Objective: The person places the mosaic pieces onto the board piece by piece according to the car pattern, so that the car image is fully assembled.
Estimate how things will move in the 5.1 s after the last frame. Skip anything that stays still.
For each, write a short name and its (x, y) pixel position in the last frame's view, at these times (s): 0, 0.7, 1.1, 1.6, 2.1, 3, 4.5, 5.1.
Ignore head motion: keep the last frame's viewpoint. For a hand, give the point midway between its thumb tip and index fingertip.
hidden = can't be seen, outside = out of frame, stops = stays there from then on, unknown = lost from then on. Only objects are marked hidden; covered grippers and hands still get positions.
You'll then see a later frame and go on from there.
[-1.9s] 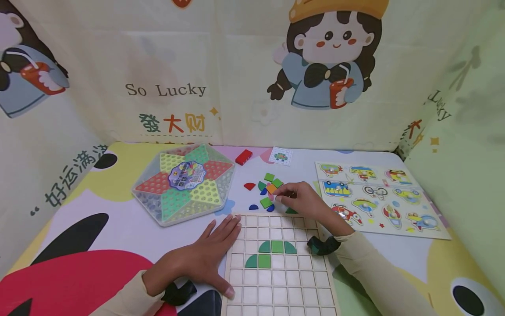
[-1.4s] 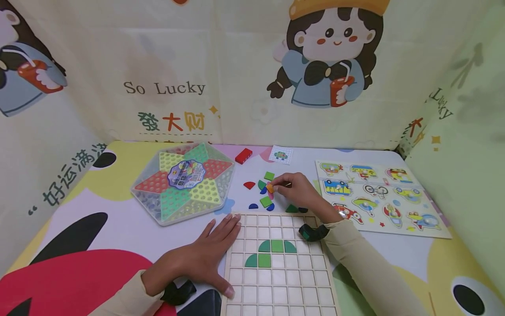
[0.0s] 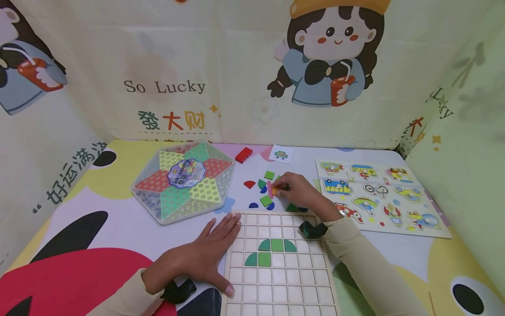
orange square tile: (275, 191) (275, 192) (274, 198) (278, 206) (278, 219) (277, 257) stops
right hand: (275, 191) (275, 191) (274, 196) (277, 204) (278, 218) (274, 258) (273, 237) (262, 219)

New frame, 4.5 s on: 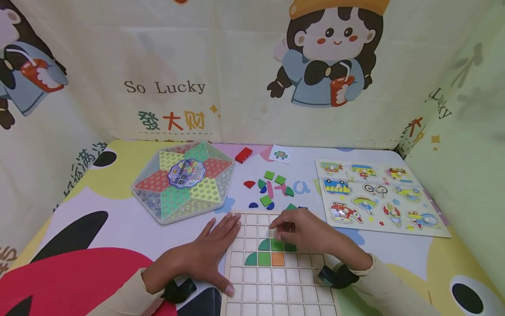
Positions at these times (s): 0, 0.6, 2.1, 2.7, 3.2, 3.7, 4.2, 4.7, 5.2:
red quarter-circle tile: (249, 184) (249, 184) (248, 184) (248, 184) (259, 186) (273, 200) (281, 217) (289, 241) (291, 260)
right hand: (273, 236) (262, 219) (245, 183) (246, 184) (256, 186) (270, 201) (279, 219) (287, 243) (288, 261)

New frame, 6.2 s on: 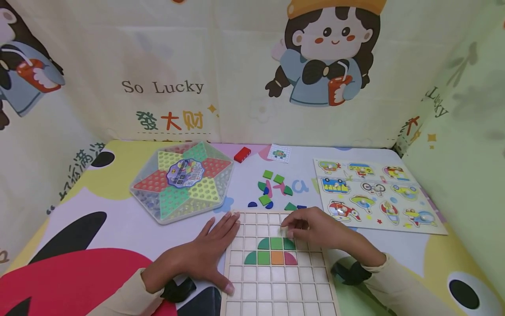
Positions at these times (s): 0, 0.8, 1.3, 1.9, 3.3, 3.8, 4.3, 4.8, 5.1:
dark green quarter-circle tile: (290, 207) (290, 207) (291, 206) (294, 195) (293, 233) (300, 248) (303, 255) stops
right hand: (285, 233) (291, 204) (290, 208) (291, 199) (293, 236) (300, 251) (300, 256) stops

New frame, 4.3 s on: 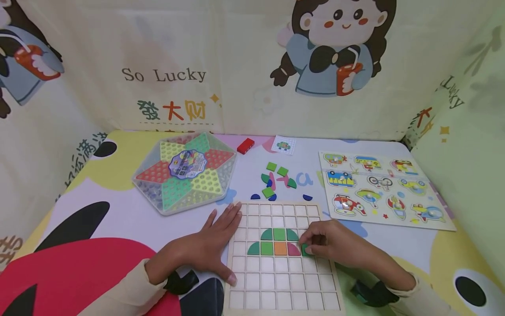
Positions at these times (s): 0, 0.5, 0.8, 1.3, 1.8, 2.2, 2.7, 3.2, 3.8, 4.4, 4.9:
right hand: (303, 252) (302, 251) (301, 250) (299, 233) (296, 212) (297, 195) (294, 182) (291, 182) (286, 186) (294, 181) (294, 183)

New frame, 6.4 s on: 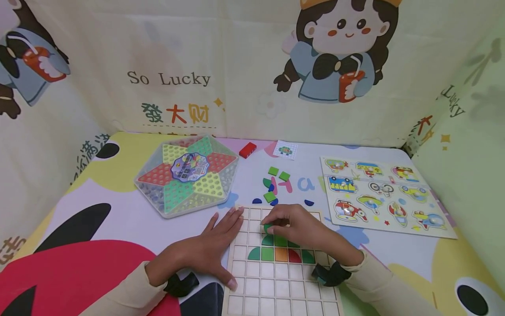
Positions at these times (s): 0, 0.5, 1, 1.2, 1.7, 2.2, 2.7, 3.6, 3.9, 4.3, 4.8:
dark green quarter-circle tile: (268, 229) (255, 255) (253, 268) stops
right hand: (264, 231) (252, 259) (248, 272) (249, 273) (249, 271) (246, 271) (245, 274) (252, 249) (260, 232) (266, 222) (270, 213)

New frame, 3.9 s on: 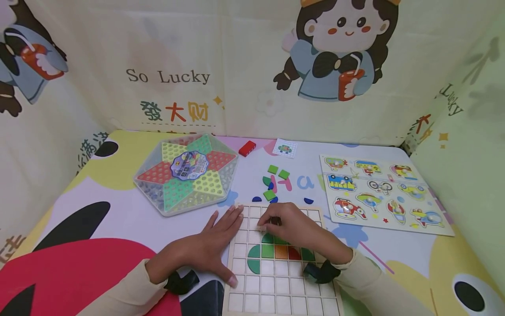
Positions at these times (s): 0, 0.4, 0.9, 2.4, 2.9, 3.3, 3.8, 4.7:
light green square tile: (269, 195) (269, 195) (269, 195) (268, 195) (269, 196) (268, 196) (270, 185) (265, 228)
right hand: (260, 231) (266, 220) (270, 211) (265, 196) (265, 197) (265, 197) (267, 187) (261, 228)

